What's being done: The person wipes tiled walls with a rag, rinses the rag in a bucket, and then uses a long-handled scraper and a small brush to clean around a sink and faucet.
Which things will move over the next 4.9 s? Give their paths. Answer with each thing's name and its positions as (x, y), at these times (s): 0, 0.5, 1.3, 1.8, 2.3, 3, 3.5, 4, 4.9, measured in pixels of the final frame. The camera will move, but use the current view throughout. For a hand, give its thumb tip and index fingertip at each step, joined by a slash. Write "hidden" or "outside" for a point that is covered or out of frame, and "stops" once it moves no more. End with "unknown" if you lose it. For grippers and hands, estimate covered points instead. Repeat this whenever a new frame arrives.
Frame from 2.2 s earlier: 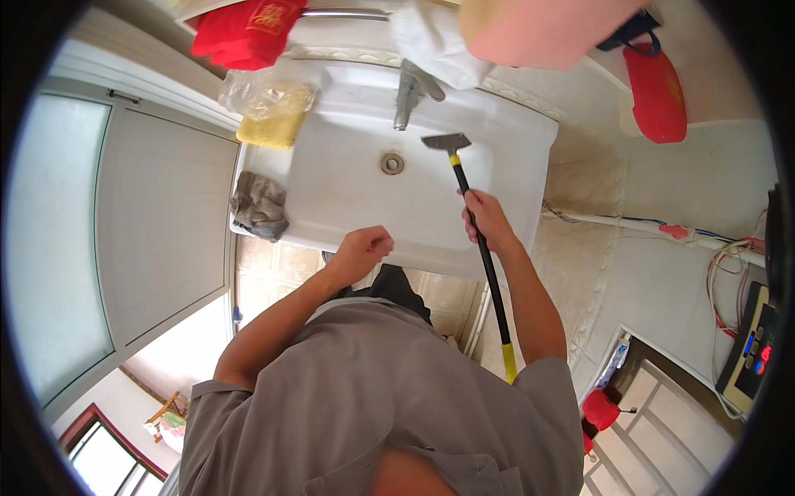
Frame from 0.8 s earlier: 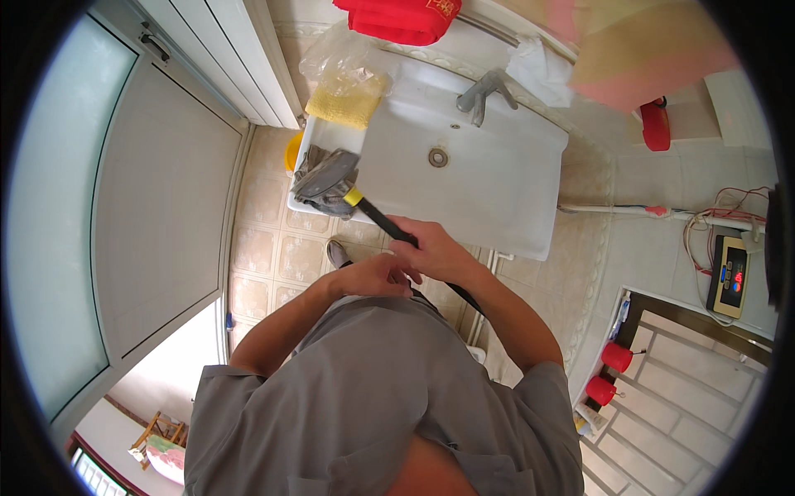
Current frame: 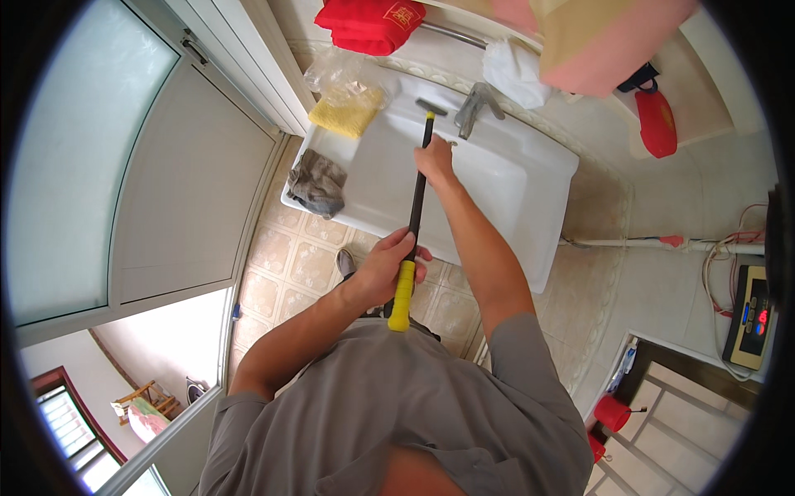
long-handled black and yellow scraper: (417, 205) (411, 187) (402, 188) (406, 197) (395, 177) (386, 171) (410, 181) (414, 159) (421, 175)
left hand: (410, 240)/(421, 233) (385, 229)/(391, 218) (372, 241)/(378, 226) (372, 248)/(378, 230) (355, 225)/(366, 209) (358, 228)/(365, 207) (392, 227)/(397, 212) (388, 174)/(404, 174) (422, 204)/(442, 214)
right hand: (421, 151)/(425, 148) (422, 142)/(423, 141) (416, 146)/(426, 139) (422, 154)/(437, 142) (418, 133)/(431, 125) (399, 134)/(405, 131) (410, 147)/(412, 143) (422, 134)/(423, 131) (410, 147)/(415, 148)

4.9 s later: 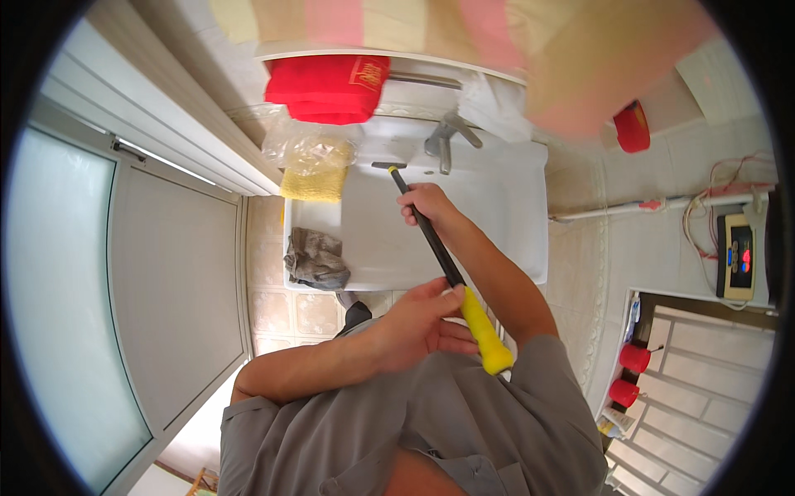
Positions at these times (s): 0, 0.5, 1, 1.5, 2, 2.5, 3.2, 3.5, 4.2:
long-handled black and yellow scraper: (432, 239) (522, 251) (509, 225) (503, 219) (504, 219) (491, 236) (490, 240) (492, 237) (515, 240)
left hand: (462, 293)/(474, 286) (561, 313)/(549, 304) (556, 261)/(551, 257) (548, 254)/(543, 252) (548, 256)/(545, 253) (527, 286)/(519, 282) (521, 288)/(516, 284) (527, 281)/(522, 276) (539, 295)/(537, 291)
right hand: (401, 200)/(406, 200) (486, 198)/(479, 202) (475, 176)/(476, 180) (473, 173)/(474, 178) (472, 173)/(473, 179) (469, 185)/(467, 193) (469, 184)/(467, 192) (467, 184)/(467, 190) (486, 183)/(486, 188)

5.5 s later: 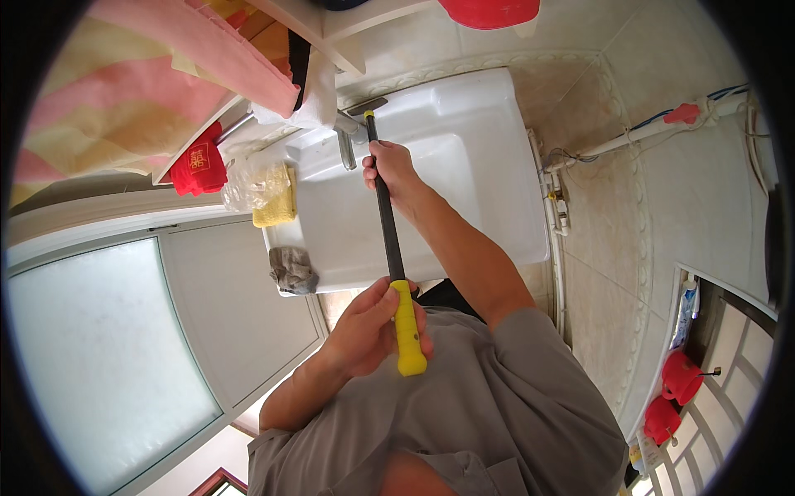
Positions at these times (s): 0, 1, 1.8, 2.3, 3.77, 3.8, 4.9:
long-handled black and yellow scraper: (386, 217) (383, 219) (404, 221) (470, 225) (526, 266) (529, 273) (494, 407)
left hand: (393, 285)/(415, 287) (385, 288)/(408, 292) (411, 296)/(431, 297) (473, 309)/(476, 307) (513, 369)/(513, 364) (512, 373)/(511, 368) (356, 303)/(357, 302)
right hand: (371, 147)/(371, 152) (368, 147)/(368, 153) (387, 148)/(385, 154) (464, 141)/(456, 141) (529, 196)/(521, 194) (537, 204)/(531, 203) (490, 405)/(484, 403)

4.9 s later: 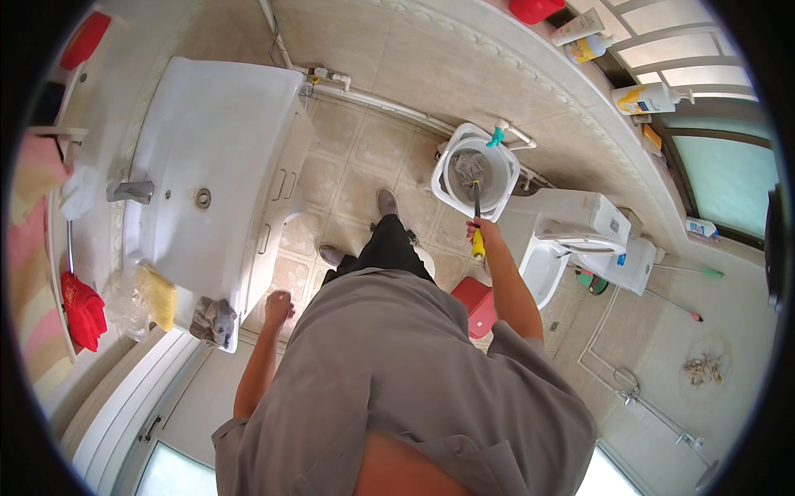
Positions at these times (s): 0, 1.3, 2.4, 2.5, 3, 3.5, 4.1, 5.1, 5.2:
long-handled black and yellow scraper: (477, 213) (362, 231) (317, 384) (319, 381) (331, 393) (327, 383) (320, 349) stops
left hand: (287, 293)/(291, 294) (338, 266)/(348, 264) (331, 389)/(342, 390) (338, 390)/(349, 391) (354, 401)/(362, 401) (362, 393)/(365, 387) (383, 359)/(381, 352) (352, 270)/(353, 270) (347, 284)/(346, 284)
right hand: (472, 216)/(467, 222) (375, 235)/(372, 232) (451, 203)/(453, 201) (443, 219)/(445, 214) (382, 224)/(386, 212) (368, 219)/(371, 212) (358, 209)/(361, 206) (362, 240)/(363, 237) (353, 254)/(354, 251)

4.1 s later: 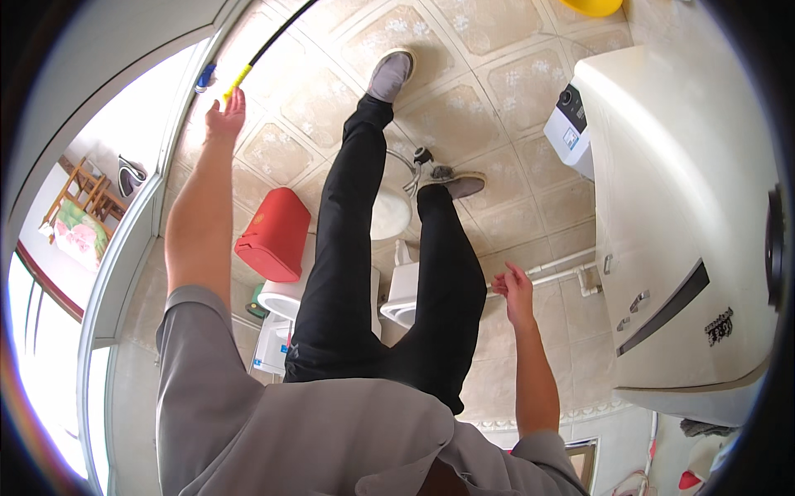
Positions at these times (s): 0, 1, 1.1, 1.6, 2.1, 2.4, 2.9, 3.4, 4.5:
steel wool scrubber: hidden hidden (457, 205) (555, 350) (738, 340) hidden (763, 302) (753, 301) (729, 330)
left hand: (220, 102)/(233, 96) (446, 209)/(442, 202) (437, 204)/(435, 194) (639, 81)/(624, 46) unknown
right hand: (510, 270)/(506, 262) (452, 182)/(454, 182) (458, 197)/(461, 198) (538, 364)/(571, 338) (736, 336)/(742, 339) unknown

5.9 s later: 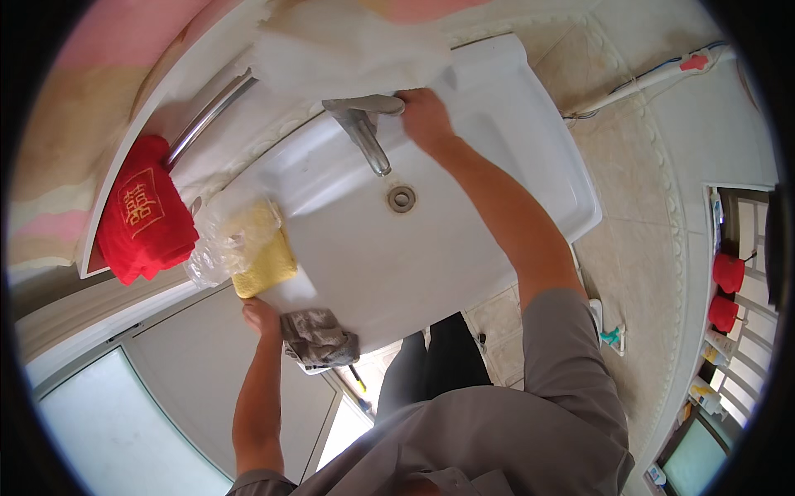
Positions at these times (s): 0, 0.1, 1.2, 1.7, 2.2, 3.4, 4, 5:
steel wool scrubber: (401, 97) (405, 97) (410, 137) (404, 120) (408, 116) (406, 105) (424, 134) (370, 87)
metal faucet lever: (366, 104) (366, 104) (366, 104) (373, 95) (367, 89) (376, 91) (363, 100) (363, 100)
right hand: (404, 113)/(396, 109) (404, 113)/(396, 108) (410, 134)/(404, 130) (411, 107)/(408, 110) (415, 110)/(410, 115) (412, 114)/(403, 111) (414, 143)/(411, 86) (398, 89)/(379, 86)

